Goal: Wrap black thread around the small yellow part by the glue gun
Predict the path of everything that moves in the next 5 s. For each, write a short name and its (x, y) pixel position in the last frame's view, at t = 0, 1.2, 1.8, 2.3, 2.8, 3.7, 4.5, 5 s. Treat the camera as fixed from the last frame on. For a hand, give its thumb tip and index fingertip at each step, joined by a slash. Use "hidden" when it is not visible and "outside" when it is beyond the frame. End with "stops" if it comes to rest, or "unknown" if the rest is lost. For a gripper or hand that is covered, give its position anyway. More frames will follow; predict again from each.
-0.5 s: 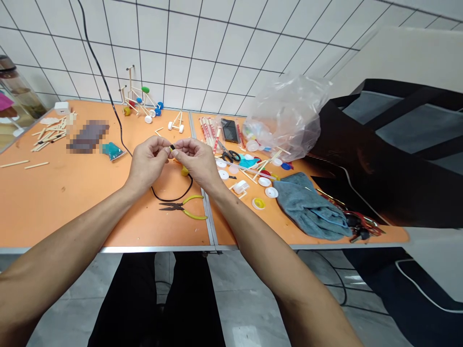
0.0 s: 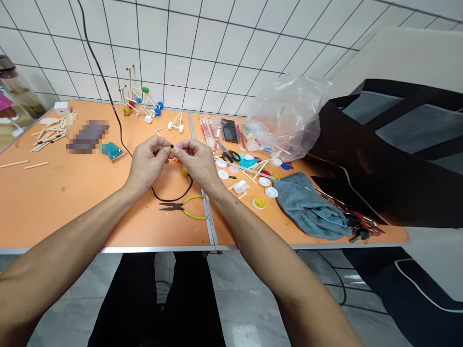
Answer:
left hand: (169, 150)/(170, 149) (172, 152)/(171, 150) (175, 150)/(172, 150) (172, 148)/(169, 150) (171, 148)/(169, 150) (172, 149)/(172, 151) (173, 148)/(173, 150) (179, 148)/(172, 149)

